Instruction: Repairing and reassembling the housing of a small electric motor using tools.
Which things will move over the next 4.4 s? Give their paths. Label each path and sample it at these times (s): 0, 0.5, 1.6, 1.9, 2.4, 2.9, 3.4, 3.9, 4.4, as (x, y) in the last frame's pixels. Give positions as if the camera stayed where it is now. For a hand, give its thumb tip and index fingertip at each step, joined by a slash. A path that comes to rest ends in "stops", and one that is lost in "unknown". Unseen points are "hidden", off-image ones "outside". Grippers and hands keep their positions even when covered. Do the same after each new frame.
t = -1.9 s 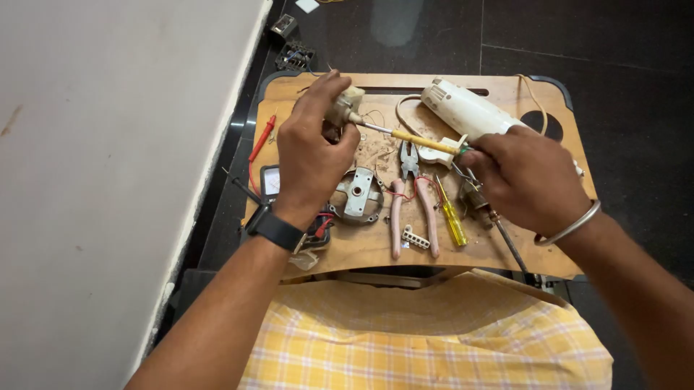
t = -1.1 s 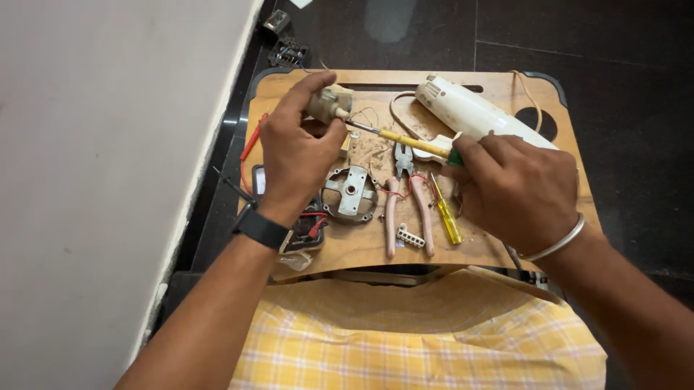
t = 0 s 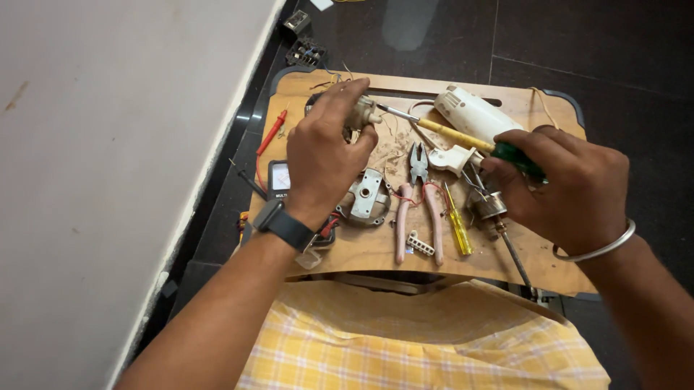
green-handled screwdriver with yellow shaft: (466, 140) (462, 140) (459, 147) (456, 152) (457, 154) (447, 164) (447, 164) (452, 158) (451, 156)
left hand: (370, 125)/(365, 79) (369, 124)/(366, 78) (369, 129)/(354, 83) (368, 129)/(352, 85) stops
right hand: (481, 159)/(503, 143) (477, 161)/(500, 147) (496, 168)/(503, 175) (481, 183)/(500, 159) (477, 191)/(494, 160) (470, 184)/(470, 192) (482, 170)/(466, 198) (483, 172)/(475, 186) (474, 180)/(476, 168)

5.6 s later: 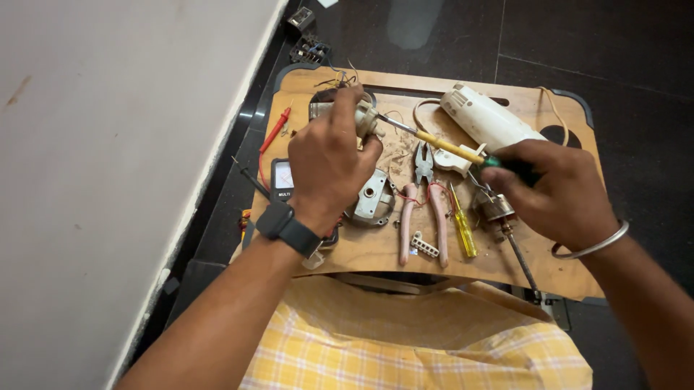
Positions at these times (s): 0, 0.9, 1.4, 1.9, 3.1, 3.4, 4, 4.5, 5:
green-handled screwdriver with yellow shaft: (460, 152) (461, 152) (459, 157) (482, 145) (462, 202) stops
off-white plastic gearbox housing: (365, 119) (369, 128) (368, 121) (352, 108) (405, 107) (411, 110) (406, 113) (412, 128) (423, 144)
round white plastic wheel with shaft: hidden hidden hidden hidden (407, 130) (418, 133) (416, 130) (427, 138) (442, 140)
left hand: (370, 132)/(359, 91) (372, 139)/(364, 100) (371, 136)/(365, 94) (368, 114)/(338, 76) (380, 99)/(388, 106) (397, 114)/(397, 102) (405, 123)/(398, 100) (388, 112)/(408, 125) (402, 124)/(420, 151)
right hand: (481, 176)/(494, 166) (491, 166)/(498, 167) (486, 172)/(488, 184) (493, 172)/(509, 173) (397, 235)/(403, 220) (395, 236)/(406, 232) (437, 183)/(431, 172) (445, 168)/(442, 143) (460, 155)/(460, 144)

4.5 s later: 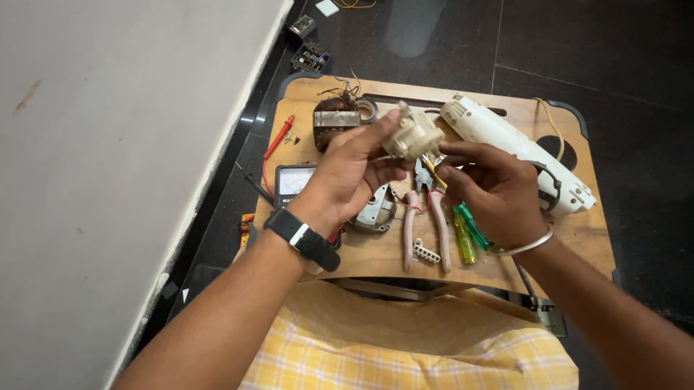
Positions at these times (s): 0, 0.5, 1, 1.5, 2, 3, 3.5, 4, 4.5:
off-white plastic gearbox housing: (412, 134) (423, 150) (411, 176) (430, 158) (437, 167) (428, 170) (426, 167) (427, 166) (406, 175)
round white plastic wheel with shaft: (427, 144) (441, 146) (423, 160) (454, 162) (465, 182) (455, 178) (452, 182) (451, 176) (430, 170)
left hand: (389, 118)/(408, 131) (403, 130)/(420, 157) (396, 145)/(431, 169) (442, 176)/(426, 148) (446, 191)/(452, 164) (431, 163)/(433, 171) (431, 165)/(425, 159) (429, 156)/(432, 159) (409, 142)/(421, 169)
right hand: (444, 173)/(441, 149) (459, 161)/(459, 150) (487, 162)/(475, 158) (440, 179)/(456, 151) (450, 199)/(463, 170) (443, 192)/(448, 181) (437, 197)/(445, 177) (430, 200)/(459, 175) (456, 173)/(456, 162)

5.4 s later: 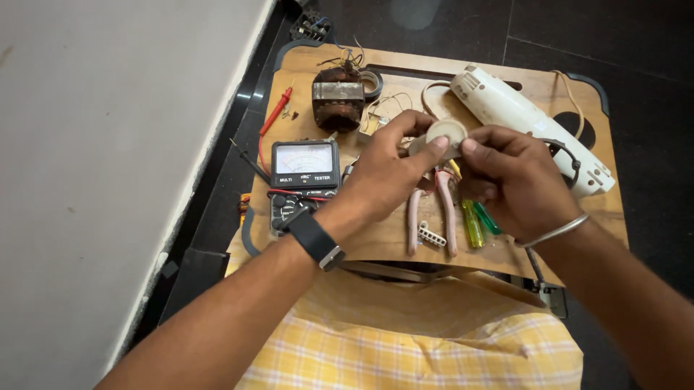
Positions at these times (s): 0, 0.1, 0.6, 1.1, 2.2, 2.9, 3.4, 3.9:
off-white plastic gearbox housing: (429, 147) (433, 145) (429, 170) (431, 178) (430, 193) (453, 183) (450, 183) (449, 192)
round white plastic wheel with shaft: (447, 138) (458, 130) (453, 164) (458, 167) (510, 154) (495, 185) (484, 205) hidden
left hand: (450, 142)/(442, 134) (454, 169)/(444, 126) (438, 180)/(442, 152) (452, 196)/(439, 148) (438, 202)/(429, 178) (454, 193)/(446, 191) (453, 193)/(439, 181) (443, 184)/(439, 178)
right hand: (469, 144)/(461, 147) (480, 136)/(476, 153) (468, 147)/(469, 171) (440, 182)/(441, 156) (526, 116)/(488, 159) (457, 192)/(468, 199) (464, 171)/(474, 200) (452, 185)/(460, 187)

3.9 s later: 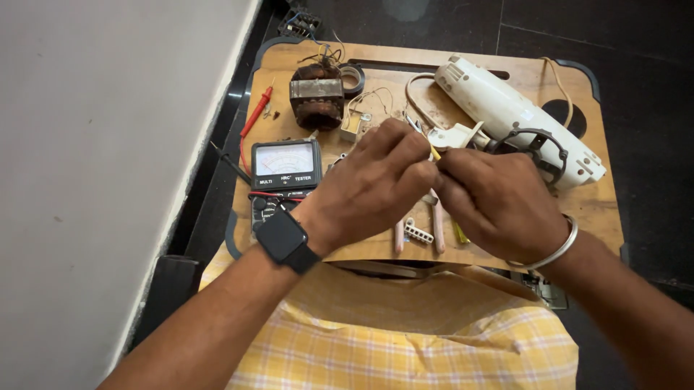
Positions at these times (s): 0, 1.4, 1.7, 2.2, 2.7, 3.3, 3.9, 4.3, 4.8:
off-white plastic gearbox housing: (434, 186) (408, 160) (410, 160) (409, 160) (397, 141) (397, 134) (368, 98) (371, 106) (379, 109)
pink-handled pliers: (420, 218) (420, 218) (420, 218) (420, 218) (420, 218) (420, 218) (420, 218) (414, 179) (413, 178)
left hand: (428, 178)/(422, 173) (383, 152)/(405, 133) (383, 158)/(406, 130) (382, 153)/(403, 129) (370, 145)/(397, 109) (386, 144)/(401, 106) (370, 113)/(367, 74) (374, 120)/(371, 80) (383, 126)/(377, 82)
right hand: (437, 179)/(446, 181) (434, 196)/(421, 181) (432, 209)/(425, 195) (379, 241)/(373, 226) (495, 142)/(503, 142) (564, 122)/(570, 115) (512, 130)/(522, 126) (430, 215)/(443, 188) (422, 191)/(450, 170)

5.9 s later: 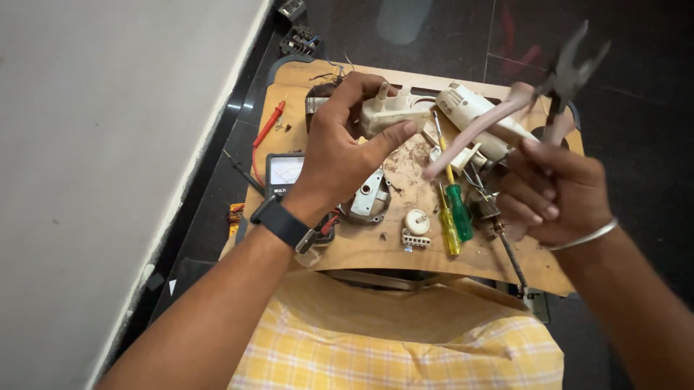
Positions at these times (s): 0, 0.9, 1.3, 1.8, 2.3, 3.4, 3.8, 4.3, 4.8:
off-white plastic gearbox housing: (393, 114) (423, 148) (414, 138) (406, 131) (402, 139) (407, 136) (407, 135) (409, 138) (411, 142)
pink-handled pliers: (540, 110) (517, 117) (529, 115) (485, 140) (474, 142) (481, 135) (485, 135) (491, 143) (496, 147)
left hand: (414, 130)/(392, 100) (439, 171)/(420, 137) (426, 156)/(420, 120) (427, 161)/(418, 120) (428, 148)/(415, 119) (437, 156)/(419, 110) (439, 159)/(419, 114) (440, 164)/(423, 119) (433, 175)/(430, 122)
right hand: (532, 143)/(483, 126) (503, 175)/(522, 160) (508, 160)/(516, 116) (485, 155)/(503, 126) (482, 164)/(496, 111) (479, 155)/(501, 110) (501, 141)/(516, 122) (494, 156)/(518, 130) (505, 152)/(521, 133)

